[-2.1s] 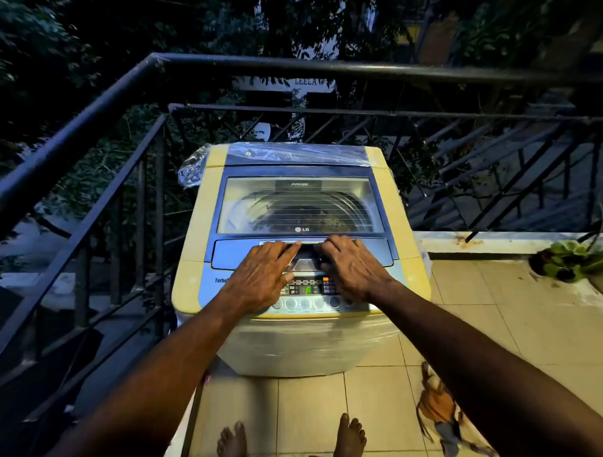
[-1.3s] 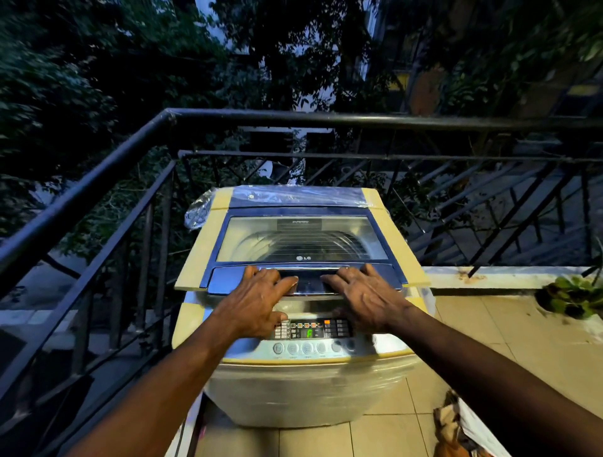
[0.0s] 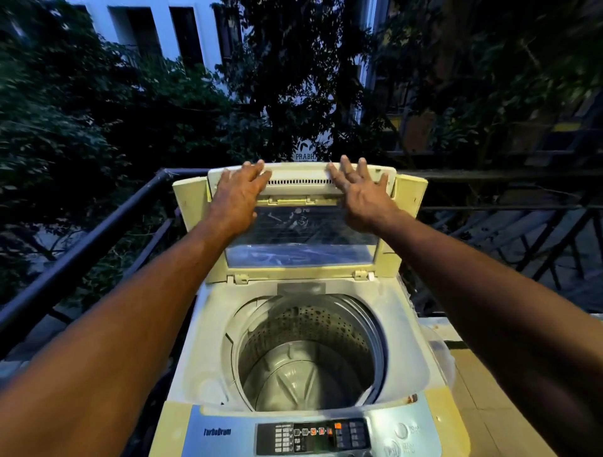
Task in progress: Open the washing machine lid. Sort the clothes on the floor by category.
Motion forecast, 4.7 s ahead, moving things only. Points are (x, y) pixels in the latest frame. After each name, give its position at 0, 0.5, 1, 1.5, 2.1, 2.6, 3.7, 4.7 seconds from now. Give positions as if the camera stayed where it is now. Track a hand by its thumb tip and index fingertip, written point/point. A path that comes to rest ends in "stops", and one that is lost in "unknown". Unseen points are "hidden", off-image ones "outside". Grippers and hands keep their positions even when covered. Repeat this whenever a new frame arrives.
washing machine lid: (300, 224) (303, 217) (303, 220) (286, 230) (286, 230) (286, 230) hidden hidden
left hand: (250, 213)/(265, 165) (260, 225)/(266, 161) (269, 227)/(269, 163) (270, 231)/(271, 163) (339, 236)/(355, 158) (532, 325)/outside outside outside
right hand: (349, 204)/(332, 161) (338, 213)/(329, 158) (341, 219)/(330, 161) (343, 218)/(335, 160) (416, 230)/(443, 168) outside outside outside

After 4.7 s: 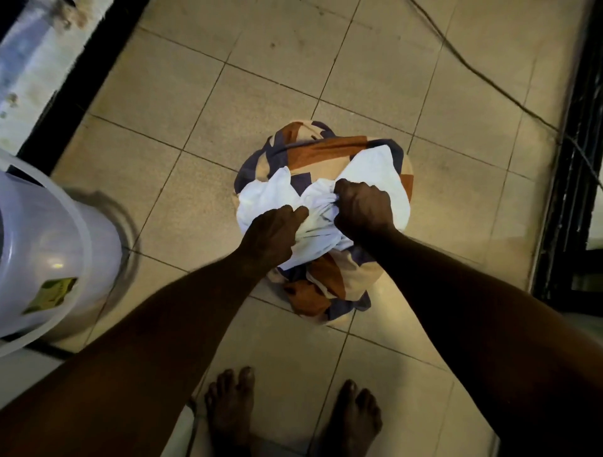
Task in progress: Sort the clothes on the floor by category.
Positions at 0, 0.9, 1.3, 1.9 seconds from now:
white garment: (320, 209) (376, 184) (479, 200) (507, 297)
left hand: (294, 242)/(302, 211) (310, 78)/(361, 108) (375, 196)/(388, 195) (333, 252)/(323, 225)
right hand: (339, 204)/(344, 191) (482, 157)/(407, 156) (527, 205)/(481, 181) (500, 273)/(511, 270)

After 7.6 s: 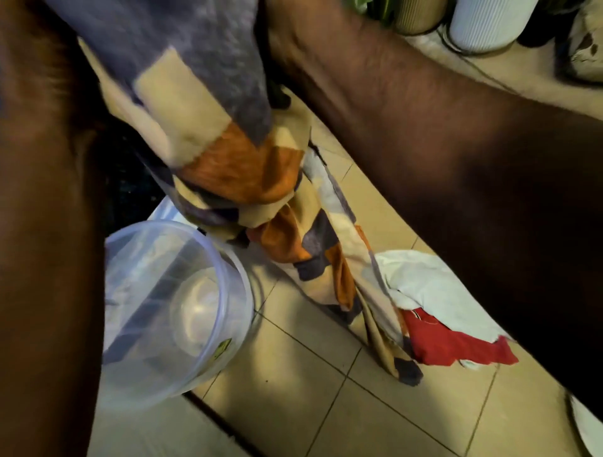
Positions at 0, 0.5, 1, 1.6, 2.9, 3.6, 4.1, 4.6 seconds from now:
white garment: (435, 290) (435, 290) (435, 290) (435, 290) (433, 288) (460, 336) (503, 280) (583, 313)

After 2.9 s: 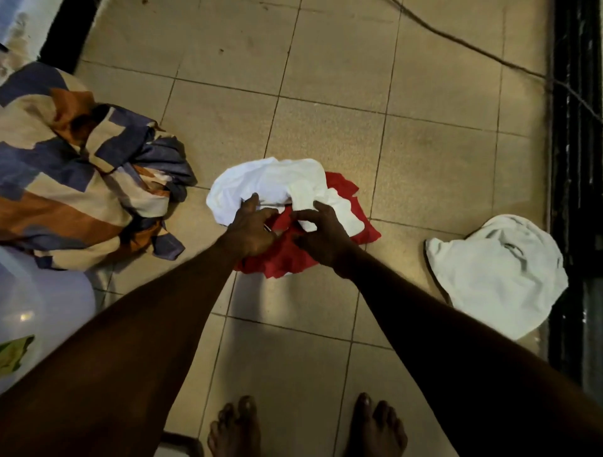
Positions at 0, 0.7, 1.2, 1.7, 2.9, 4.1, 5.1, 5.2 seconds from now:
white garment: (278, 190) (268, 222) (279, 135) (371, 148) (477, 263) stops
red garment: (292, 247) (292, 247) (292, 247) (292, 247) (292, 247) (270, 221) (199, 224) (189, 221)
left hand: (283, 228)/(276, 208) (204, 152)/(233, 141) (204, 24)/outside (268, 62)/outside (458, 249)/(467, 208) (176, 206)/(182, 129) (36, 168)/(103, 168) (16, 177)/(77, 177)
right hand: (295, 239)/(290, 221) (312, 247)/(297, 249) (369, 154)/(371, 152) outside/(544, 112) (534, 258)/(550, 244) (320, 226)/(313, 226) (152, 207)/(164, 192) (115, 190)/(126, 180)

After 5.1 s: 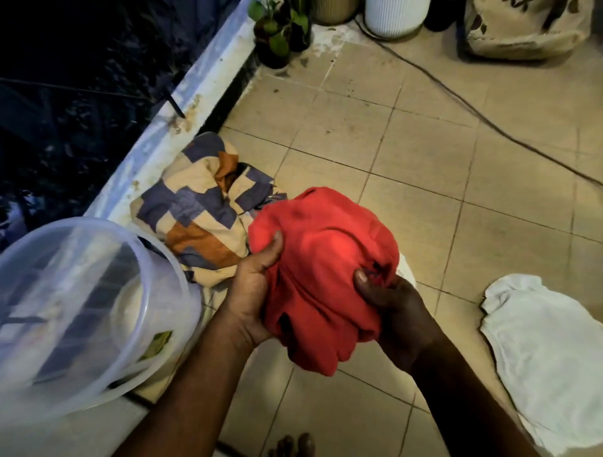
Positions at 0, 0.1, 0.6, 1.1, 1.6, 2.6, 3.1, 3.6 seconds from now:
red garment: (320, 273) (309, 269) (197, 160) (201, 202) (201, 202) (201, 202) (201, 202) hidden
white garment: (406, 270) (406, 270) (406, 270) (406, 270) (406, 270) (461, 286) outside outside
left hand: (282, 234)/(309, 236) (263, 234)/(280, 235) (152, 183)/(156, 164) (230, 228)/(207, 220) (339, 289)/(327, 268) (417, 289)/(383, 247) outside/(596, 250) outside
right hand: (357, 273)/(343, 258) (331, 257)/(324, 247) (178, 138)/(189, 119) (302, 259)/(310, 248) (394, 301)/(406, 287) (538, 249)/(482, 249) outside outside

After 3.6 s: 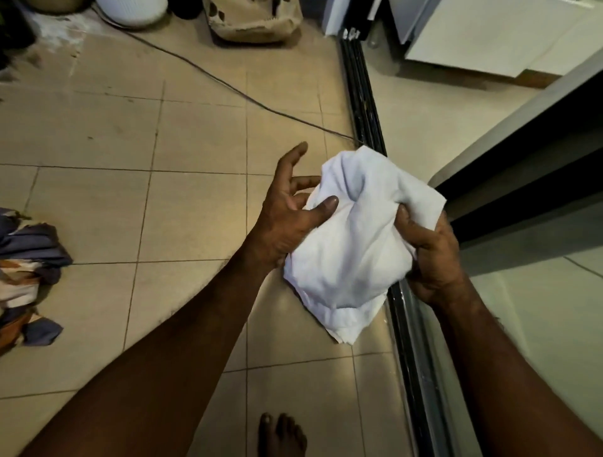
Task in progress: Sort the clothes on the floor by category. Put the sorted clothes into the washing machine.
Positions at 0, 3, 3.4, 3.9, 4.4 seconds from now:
patchwork patterned sheet: (26, 278) (22, 280) outside outside hidden
left hand: (342, 205)/(307, 151) outside outside outside unknown
right hand: (392, 213)/(396, 194) outside outside outside unknown

